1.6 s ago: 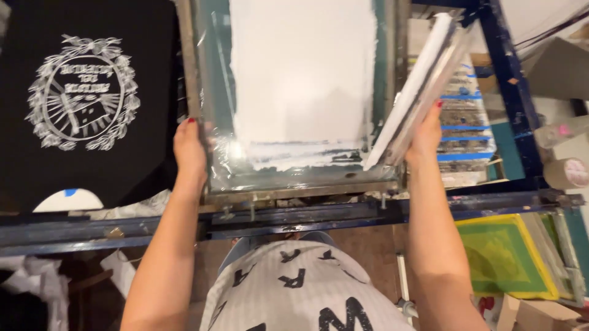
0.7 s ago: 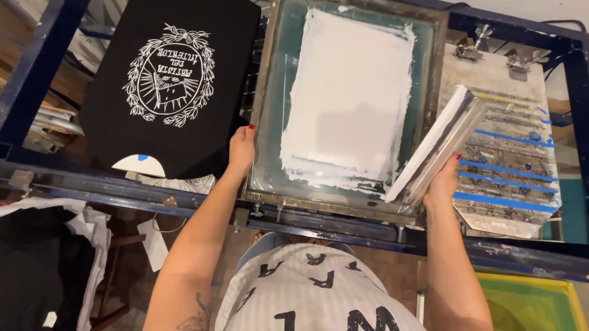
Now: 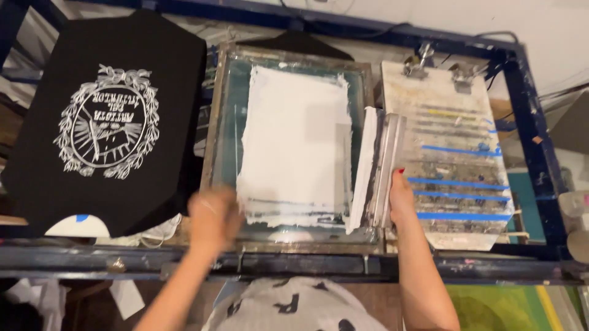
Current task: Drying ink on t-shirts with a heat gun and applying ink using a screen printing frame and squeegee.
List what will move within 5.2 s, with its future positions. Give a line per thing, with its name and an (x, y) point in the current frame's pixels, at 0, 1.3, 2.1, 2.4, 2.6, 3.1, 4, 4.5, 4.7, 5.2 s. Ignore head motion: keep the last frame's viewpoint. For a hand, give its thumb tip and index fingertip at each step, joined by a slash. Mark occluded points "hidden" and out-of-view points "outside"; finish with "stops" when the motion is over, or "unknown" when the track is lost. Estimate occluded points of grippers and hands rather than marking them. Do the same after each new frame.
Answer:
screen printing frame: (294, 149) hidden (295, 142) (295, 142) (295, 142) (295, 142) (294, 142) (305, 143) (346, 141) (474, 168)
metal-handled squeegee: (379, 170) (298, 53) (311, 82) (307, 100) (307, 124) (306, 186) (372, 161) (401, 154) (443, 153) (560, 187)
right hand: (398, 166)/(393, 174) (299, 66)/(317, 59) (301, 90)/(322, 79) (298, 109)/(321, 100) (295, 132)/(320, 121) (297, 191)/(324, 185) (381, 154)/(385, 167) (414, 149)/(398, 164) (458, 154)/(442, 163) (579, 184)/(559, 190)

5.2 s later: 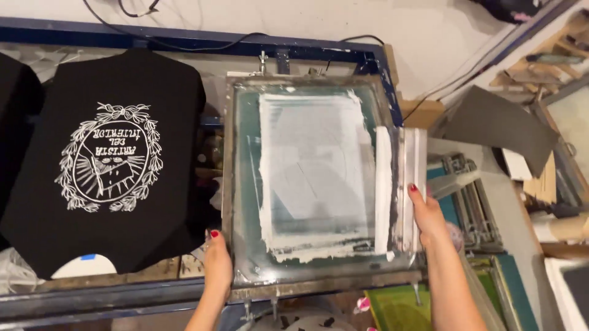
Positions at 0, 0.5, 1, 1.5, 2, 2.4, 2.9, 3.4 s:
screen printing frame: (315, 179) (333, 194) (328, 193) (329, 188) (330, 189) (330, 196) (334, 203) (334, 201)
metal-handled squeegee: (402, 190) (409, 209) (328, 107) (320, 99) (328, 140) (340, 228) (347, 263) (413, 213)
left hand: (211, 232)/(226, 236) (240, 243)/(247, 249) (243, 272)/(233, 265) (251, 278)/(240, 267) (252, 269)/(243, 260) (255, 270)/(245, 260) (251, 269)/(246, 261) (249, 264)/(243, 257)
right hand: (412, 186)/(406, 194) (420, 202)/(422, 208) (329, 115)/(336, 103) (323, 107)/(330, 92) (324, 150)/(347, 140) (339, 240)/(358, 227) (351, 272)/(371, 256) (418, 205)/(430, 205)

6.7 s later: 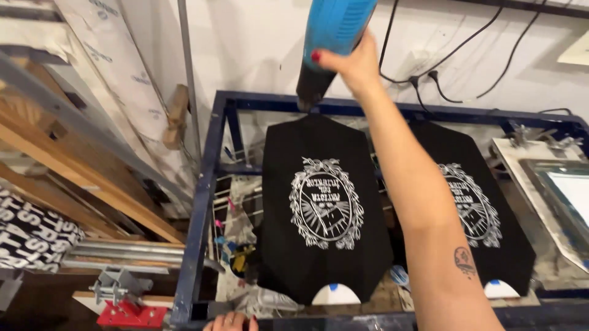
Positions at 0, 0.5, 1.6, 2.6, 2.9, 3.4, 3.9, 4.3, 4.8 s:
blue heat gun: (333, 41) (338, 110) (345, 127) (384, 144) (392, 157) (395, 184) (399, 192) (378, 197) (354, 175)
left hand: (252, 318)/(244, 326) (254, 314)/(248, 318) (251, 316)/(249, 320) (252, 310)/(247, 315) (252, 314)/(247, 320) (250, 314)/(244, 314) stops
right hand: (313, 55)/(334, 23) (314, 140)/(337, 112) (327, 157)/(338, 128) (360, 169)/(382, 140) (368, 182)/(390, 151) (382, 219)/(381, 188) (374, 217)/(388, 185) (358, 230)/(361, 200) (330, 199)/(346, 169)

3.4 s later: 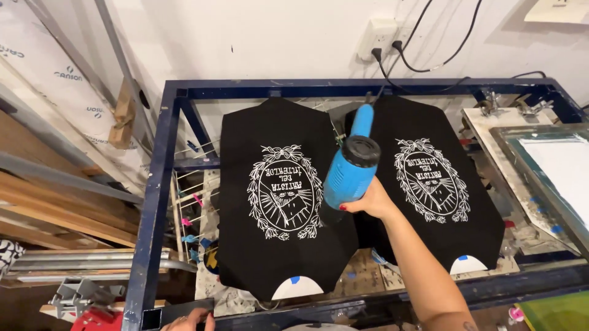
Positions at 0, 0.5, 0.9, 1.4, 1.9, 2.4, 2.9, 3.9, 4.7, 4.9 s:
blue heat gun: (352, 168) (356, 176) (332, 184) (306, 163) (272, 145) (266, 127) (297, 129) (357, 174) (352, 185) (327, 188)
right hand: (340, 207)/(339, 174) (331, 205)/(345, 170) (313, 221)/(315, 189) (282, 190)/(297, 157) (259, 184)/(266, 152) (256, 162)/(264, 128) (278, 161)/(297, 118) (338, 210)/(344, 177) (326, 214)/(340, 176) (309, 226)/(309, 189)

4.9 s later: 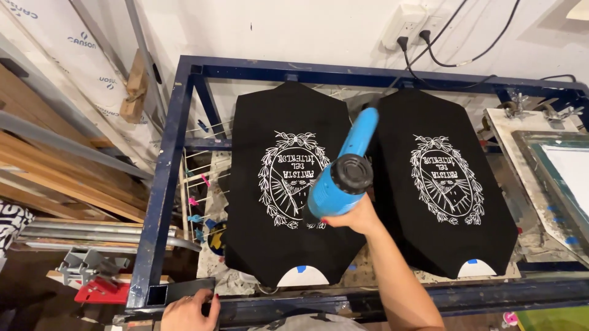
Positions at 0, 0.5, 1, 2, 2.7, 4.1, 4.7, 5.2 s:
blue heat gun: (342, 182) (309, 156) (296, 133) (341, 165) (364, 150) (301, 117) (295, 101) (306, 93)
right hand: (320, 219)/(323, 181) (288, 192)/(295, 157) (270, 162)/(290, 129) (319, 202)/(325, 169) (345, 185)/(350, 155) (277, 145)/(304, 111) (269, 127)/(301, 93) (284, 121)/(310, 89)

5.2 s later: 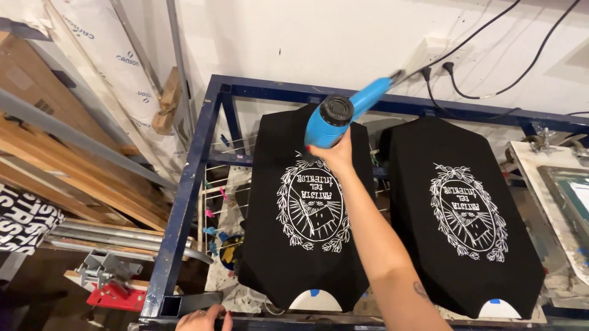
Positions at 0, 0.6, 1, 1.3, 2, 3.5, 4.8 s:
blue heat gun: (331, 120) (328, 115) (352, 120) (361, 125) (385, 152) (377, 203) (311, 149)
right hand: (308, 146)/(335, 116) (303, 139)/(336, 109) (328, 148)/(353, 119) (338, 152)/(359, 126) (357, 176)/(388, 146) (351, 233)/(364, 199) (288, 178)/(306, 146)

